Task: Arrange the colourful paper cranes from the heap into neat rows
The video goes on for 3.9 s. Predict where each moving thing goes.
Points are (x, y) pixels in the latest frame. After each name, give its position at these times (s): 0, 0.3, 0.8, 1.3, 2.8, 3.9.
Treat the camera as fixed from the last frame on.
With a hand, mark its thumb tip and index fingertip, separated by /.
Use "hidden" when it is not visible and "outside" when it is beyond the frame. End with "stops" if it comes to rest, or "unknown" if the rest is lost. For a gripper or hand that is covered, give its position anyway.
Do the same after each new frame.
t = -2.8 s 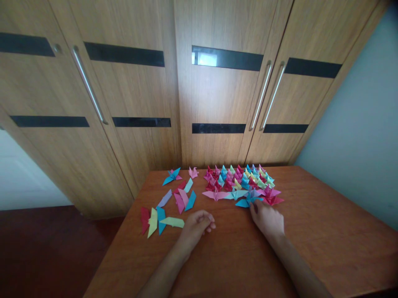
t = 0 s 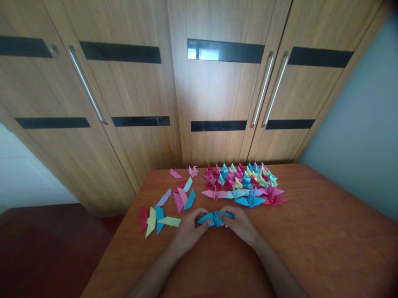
blue paper crane: (215, 218) (214, 221) (216, 216) (214, 213) (226, 204) (229, 202)
left hand: (210, 223)/(212, 218) (211, 222)/(210, 228) (206, 216)/(206, 221) (205, 214)/(204, 220) (208, 219)/(209, 224) (209, 220)/(210, 225)
right hand: (220, 215)/(219, 221) (217, 221)/(217, 227) (228, 210)/(228, 217) (229, 203)/(234, 214) (230, 210)/(232, 215) (233, 207)/(236, 212)

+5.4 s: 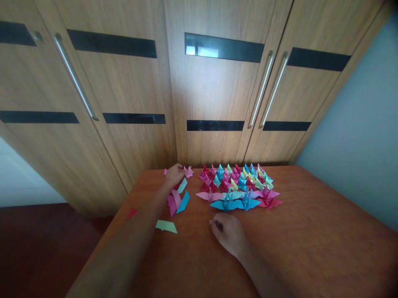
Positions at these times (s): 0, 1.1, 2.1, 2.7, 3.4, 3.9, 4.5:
pink paper crane: (188, 172) (213, 220) (209, 219) (214, 221) (207, 207) (213, 204) (214, 203)
left hand: (185, 171)/(184, 169) (210, 232)/(213, 223) (197, 215)/(198, 221) (209, 227)/(211, 225) (201, 211)/(205, 211) (210, 205)/(214, 206) (209, 205)/(214, 203)
right hand: (214, 221)/(216, 230) (216, 219)/(215, 224) (225, 213)/(227, 223) (222, 215)/(223, 224) (220, 217)/(225, 230) (214, 227)/(222, 238) (214, 227)/(221, 239)

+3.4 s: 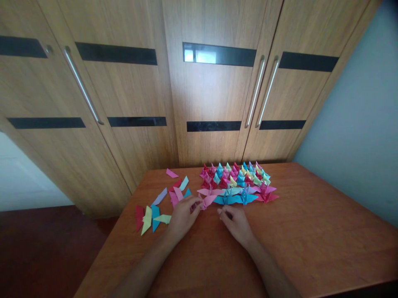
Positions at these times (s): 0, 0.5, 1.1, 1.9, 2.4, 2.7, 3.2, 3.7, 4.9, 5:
red flat-folded paper crane: (139, 217) (139, 217) (139, 217) (140, 218) (140, 219) (140, 216) (141, 220) (135, 222) (144, 203) (171, 202)
left hand: (202, 205)/(205, 205) (210, 200)/(213, 201) (209, 200)/(213, 198) (161, 206)/(163, 199) (137, 223)/(142, 211) (134, 224)/(140, 208) (137, 223)/(139, 216) (132, 227)/(131, 222) (138, 209)/(137, 209) (165, 205)/(165, 205)
right hand: (220, 210)/(224, 222) (214, 219)/(221, 230) (214, 219)/(221, 230) (213, 221)/(220, 232) (213, 222)/(221, 231) (213, 221)/(221, 231) (213, 220)/(221, 230) (213, 220)/(220, 231) (214, 216)/(219, 227) (217, 212)/(217, 221)

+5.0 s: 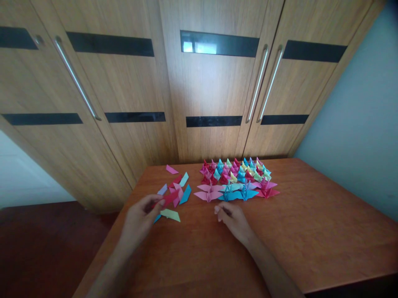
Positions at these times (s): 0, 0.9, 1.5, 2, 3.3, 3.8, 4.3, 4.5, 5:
red flat-folded paper crane: (170, 199) (217, 213) (218, 211) (219, 207) stops
pale green flat-folded paper crane: (170, 214) (170, 214) (170, 214) (170, 214) (177, 220) (202, 216) (218, 215) (221, 214) (246, 212)
left hand: (164, 201)/(164, 202) (207, 215)/(216, 209) (225, 235)/(227, 221) (224, 233)/(226, 219) (172, 223)/(180, 219) (198, 215)/(203, 213) (219, 219)/(220, 214) (218, 216)/(219, 212) (210, 219)/(216, 217)
right hand: (217, 208)/(216, 216) (224, 209)/(222, 210) (235, 199)/(235, 208) (230, 206)/(233, 215) (221, 218)/(225, 228) (220, 216)/(221, 225) (222, 213)/(221, 217) (227, 210)/(225, 216) (253, 210)/(259, 215)

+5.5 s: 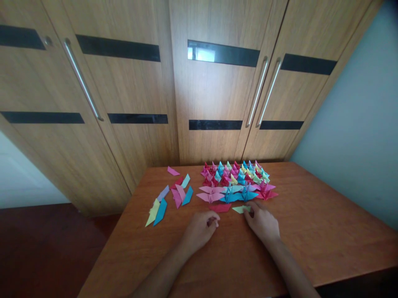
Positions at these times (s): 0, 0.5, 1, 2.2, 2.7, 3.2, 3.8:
yellow flat-folded paper crane: (153, 212) (153, 212) (154, 209) (209, 212) (234, 222) (267, 204) (265, 205)
left hand: (214, 223)/(221, 222) (206, 213)/(212, 211) (152, 214)/(151, 208) (206, 217)/(206, 212) (232, 220)/(229, 224) (218, 220)/(218, 224) (215, 222)/(218, 222)
right hand: (247, 210)/(246, 207) (247, 210)/(245, 209) (245, 216)/(242, 218) (236, 220)/(233, 218) (235, 220)/(235, 226) (271, 201)/(271, 202) (269, 204)/(274, 210)

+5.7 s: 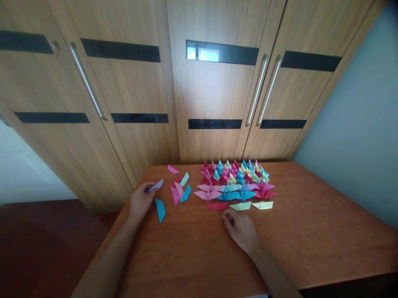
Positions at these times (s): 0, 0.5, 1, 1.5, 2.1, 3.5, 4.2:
lilac flat-folded paper crane: (155, 187) (212, 206) (221, 220) (226, 215) (291, 204) (285, 204) (285, 204)
left hand: (157, 188)/(156, 185) (212, 208)/(212, 204) (223, 223)/(222, 222) (220, 221)/(220, 226) (214, 220)/(215, 225) (191, 208)/(193, 204) (163, 208)/(163, 200)
right hand: (228, 218)/(226, 221) (228, 218)/(225, 217) (225, 220)/(225, 221) (232, 212)/(232, 215) (295, 201)/(298, 204) (228, 215)/(231, 220) (228, 218)/(231, 223)

